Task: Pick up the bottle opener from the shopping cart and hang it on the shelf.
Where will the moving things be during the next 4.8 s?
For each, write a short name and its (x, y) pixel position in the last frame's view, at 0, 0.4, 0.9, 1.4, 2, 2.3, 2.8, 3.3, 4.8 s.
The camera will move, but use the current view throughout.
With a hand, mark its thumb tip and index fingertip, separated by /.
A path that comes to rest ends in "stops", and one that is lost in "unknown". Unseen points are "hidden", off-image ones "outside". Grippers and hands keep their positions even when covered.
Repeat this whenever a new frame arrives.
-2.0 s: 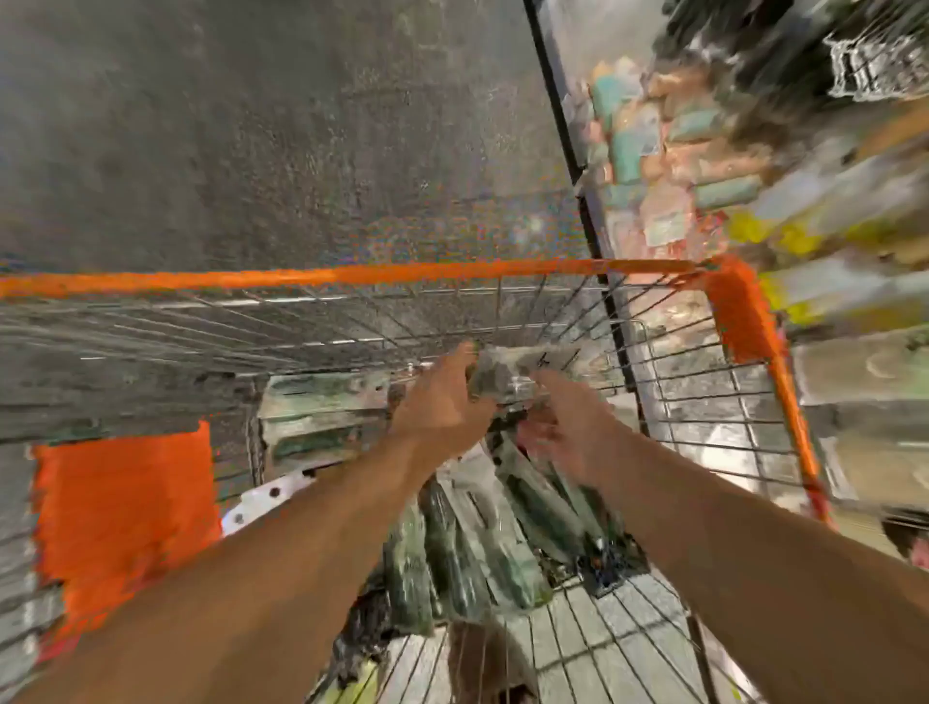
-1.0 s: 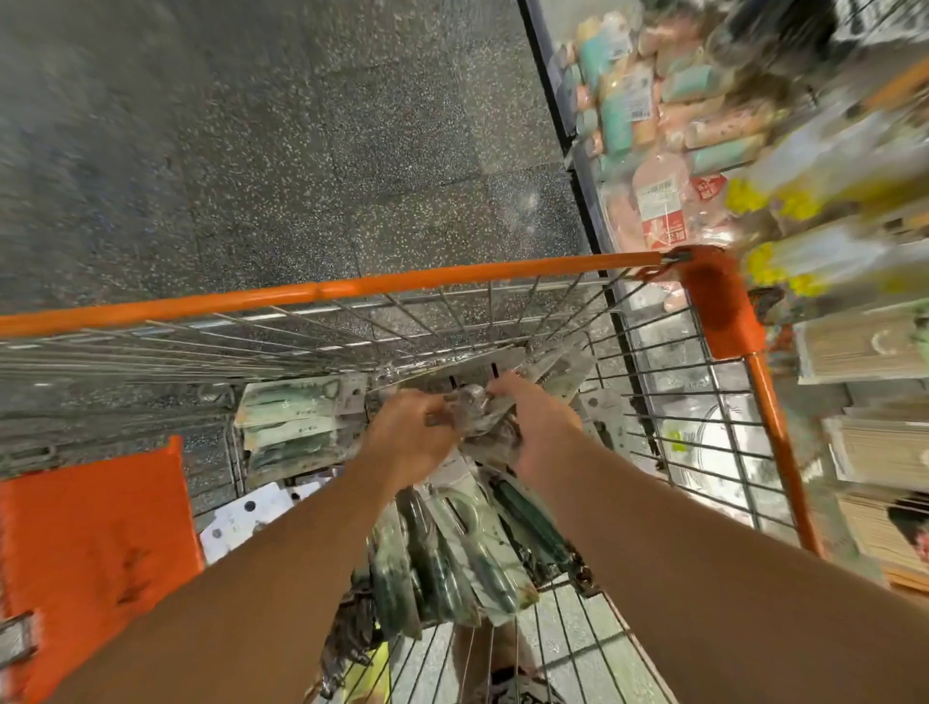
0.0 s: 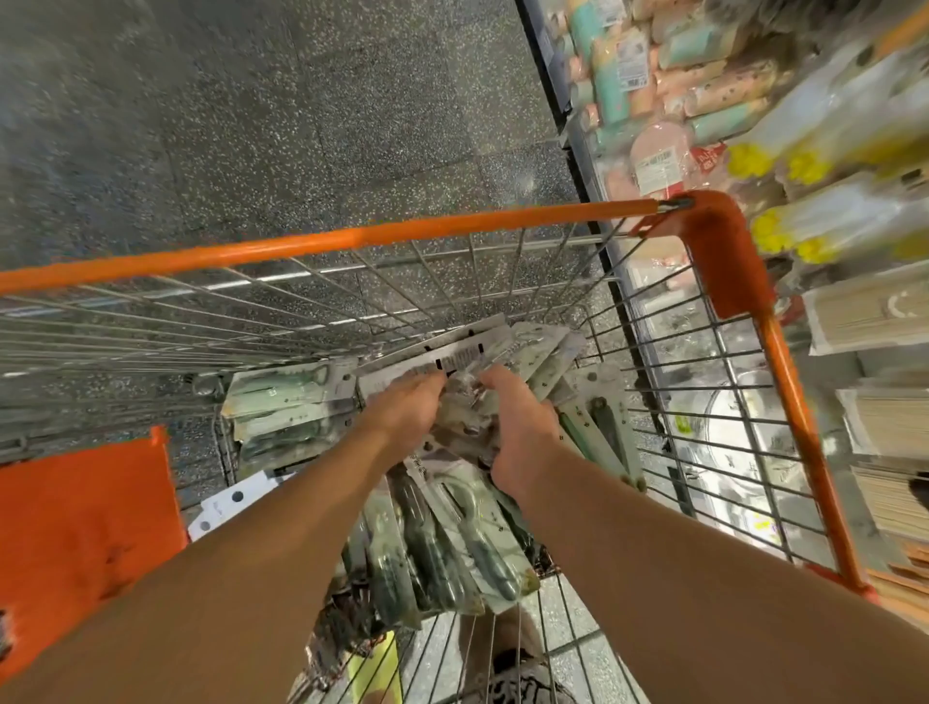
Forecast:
packaged silver winged corkscrew bottle opener: (486, 392) (501, 419) (522, 524) hidden hidden hidden hidden hidden hidden
packaged silver winged corkscrew bottle opener: hidden (430, 462) (411, 543) hidden hidden hidden hidden hidden hidden
left hand: (446, 365)/(461, 405) (488, 408)/(477, 431) (466, 504)/(458, 478) unknown
right hand: (470, 375)/(483, 388) (492, 420)/(488, 421) (520, 543)/(472, 497) unknown

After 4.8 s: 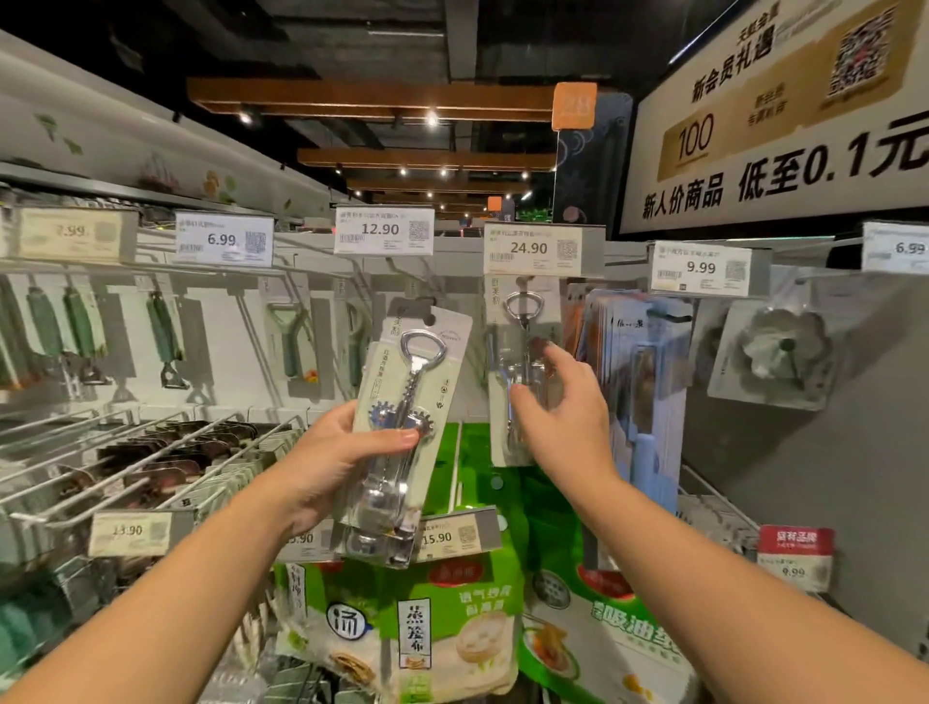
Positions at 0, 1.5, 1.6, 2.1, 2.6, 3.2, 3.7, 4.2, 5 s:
packaged silver winged corkscrew bottle opener: (523, 363) (462, 336) (462, 336) (462, 336) (462, 336) (462, 336) (462, 336) hidden hidden
packaged silver winged corkscrew bottle opener: (402, 424) (431, 369) (448, 366) (439, 374) (454, 385) (526, 396) (514, 385) (500, 346) (472, 332)
packaged silver winged corkscrew bottle opener: (383, 472) (437, 429) (443, 431) (421, 417) (409, 415) (382, 400) (375, 402) (400, 388) (424, 373)
left hand: (433, 456)/(417, 415) (435, 345)/(447, 373) (430, 381)/(457, 389) (450, 429)/(458, 389) (431, 425)/(429, 390) (393, 410)/(393, 377) (387, 412)/(382, 372) (419, 394)/(387, 363) (433, 397)/(404, 370)
right hand: (519, 382)/(538, 338) (440, 400)/(453, 386) (460, 395)/(463, 386) (447, 385)/(465, 387) (483, 412)/(495, 390) (529, 434)/(572, 385) (526, 421)/(569, 376) (496, 380)/(532, 345) (413, 423)/(450, 354)

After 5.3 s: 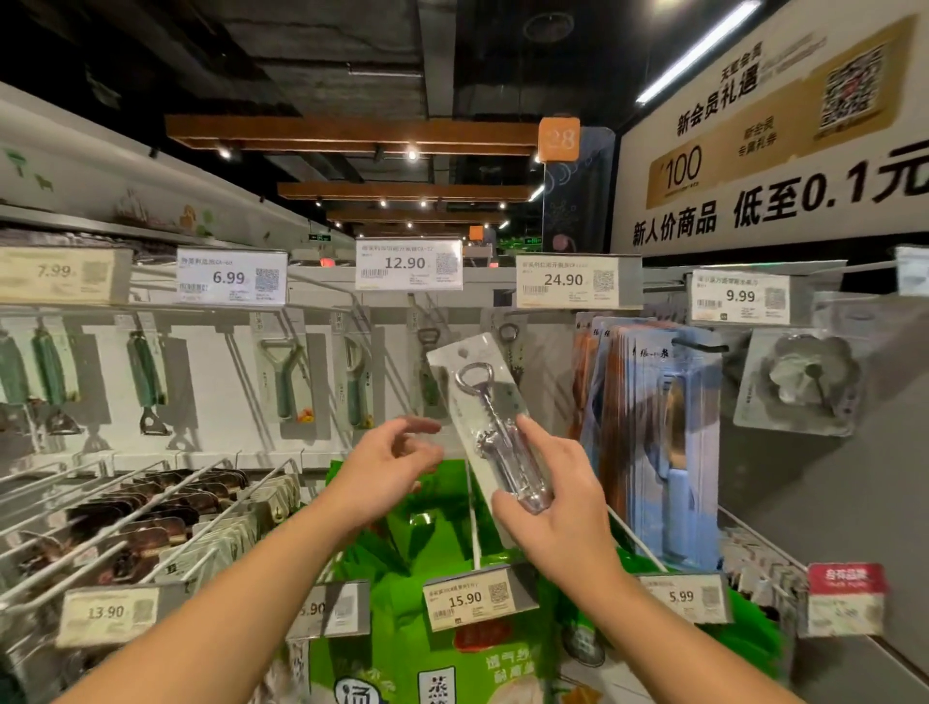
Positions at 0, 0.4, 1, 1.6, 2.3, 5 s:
packaged silver winged corkscrew bottle opener: (493, 433) (544, 427) (581, 418) (523, 373) (523, 375) hidden
left hand: (442, 450)/(441, 428) (405, 474)/(411, 463) (400, 488)/(404, 489) (428, 459)/(429, 451) (398, 479)/(381, 461) unknown
right hand: (496, 495)/(519, 417) (532, 495)/(580, 426) (549, 473)/(606, 421) (508, 429)/(540, 380) (450, 459)/(466, 441) unknown

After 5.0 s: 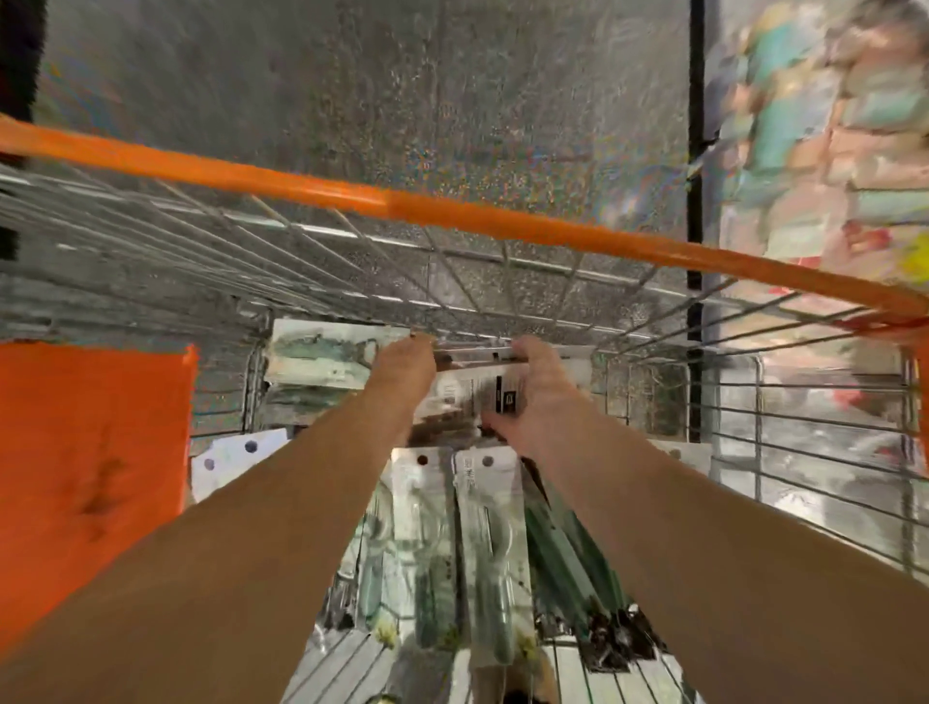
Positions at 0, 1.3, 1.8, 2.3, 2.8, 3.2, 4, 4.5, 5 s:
packaged silver winged corkscrew bottle opener: (472, 389) (455, 426) (410, 640) hidden hidden hidden hidden hidden hidden
left hand: (419, 338)/(420, 354) (452, 491)/(417, 405) (424, 692)/(409, 559) (192, 703)/outside unknown
right hand: (485, 359)/(497, 376) (441, 392)/(445, 415) (420, 508)/(407, 546) outside unknown

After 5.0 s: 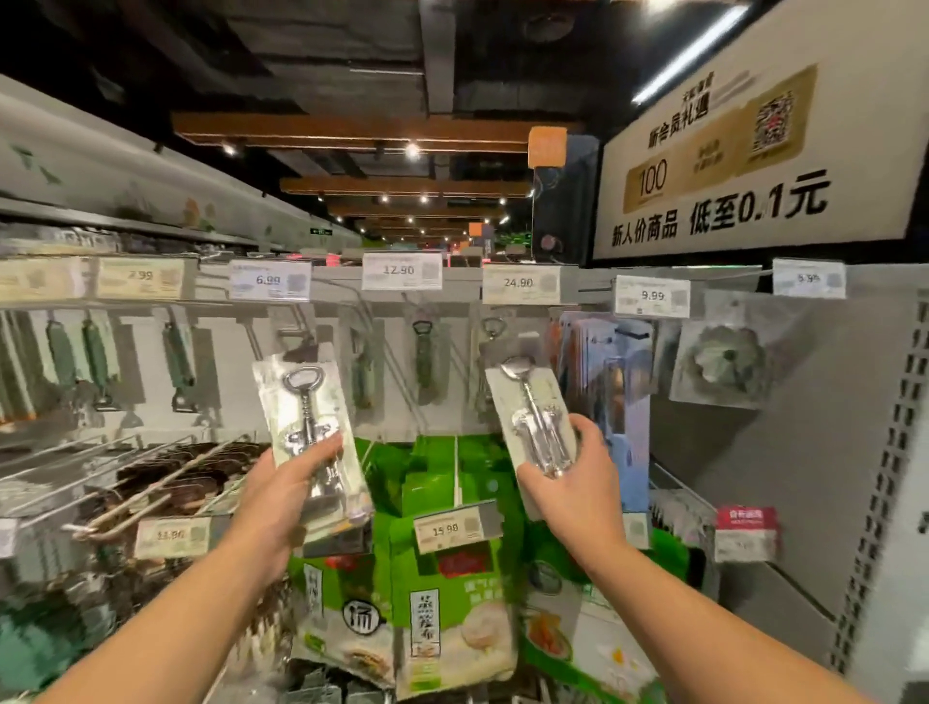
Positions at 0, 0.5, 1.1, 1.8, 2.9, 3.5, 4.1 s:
packaged silver winged corkscrew bottle opener: (534, 433) (539, 386) (504, 365) (502, 370) hidden hidden hidden
packaged silver winged corkscrew bottle opener: (311, 438) (373, 430) (441, 424) (442, 428) (563, 412) (537, 385) (534, 384)
packaged silver winged corkscrew bottle opener: (331, 472) (367, 453) (428, 438) hidden (402, 456) (415, 442) (426, 405)
left hand: (342, 439)/(331, 430) (376, 428)/(360, 421) (435, 417)/(416, 418) (460, 409)/(375, 405) (399, 443)/(397, 440) (413, 435)/(409, 425) (428, 418)/(425, 407)
right hand: (514, 466)/(555, 417) (524, 429)/(568, 373) (514, 394)/(526, 361) (416, 468)/(441, 398) (512, 456)/(558, 373) (500, 419)/(540, 377) (445, 434)/(469, 377)

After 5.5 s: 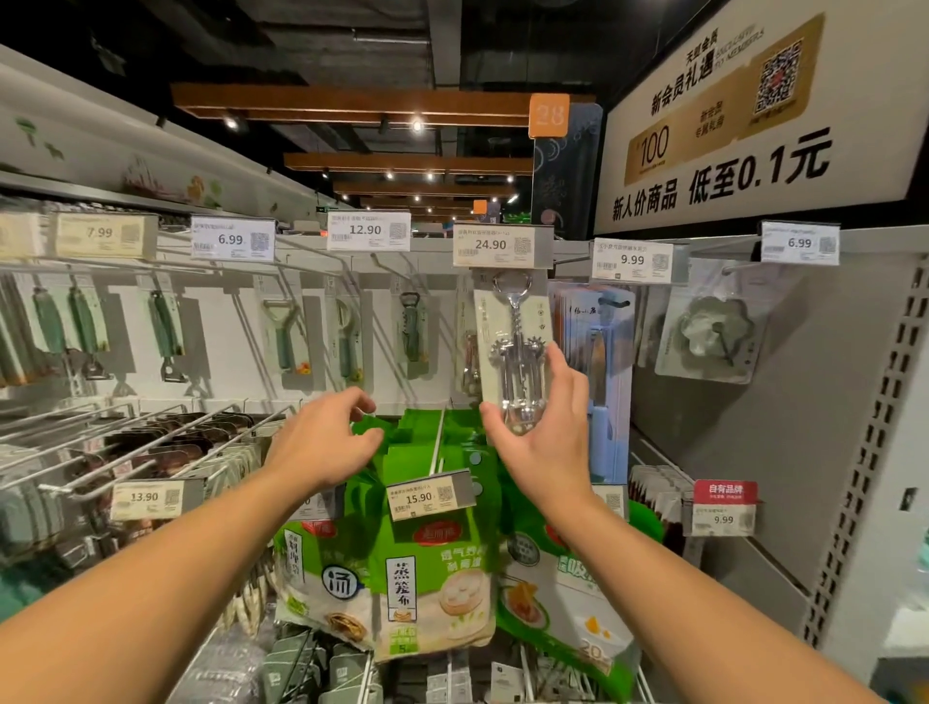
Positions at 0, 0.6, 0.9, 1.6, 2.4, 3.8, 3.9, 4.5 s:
packaged silver winged corkscrew bottle opener: (515, 356) (487, 339) (480, 336) (454, 339) hidden hidden hidden hidden
left hand: (381, 424)/(374, 401) (380, 419)/(372, 394) (395, 417)/(385, 388) (149, 443)/(125, 413) unknown
right hand: (486, 402)/(548, 340) (467, 392)/(517, 336) (472, 390)/(506, 331) (181, 421)/(196, 402) unknown

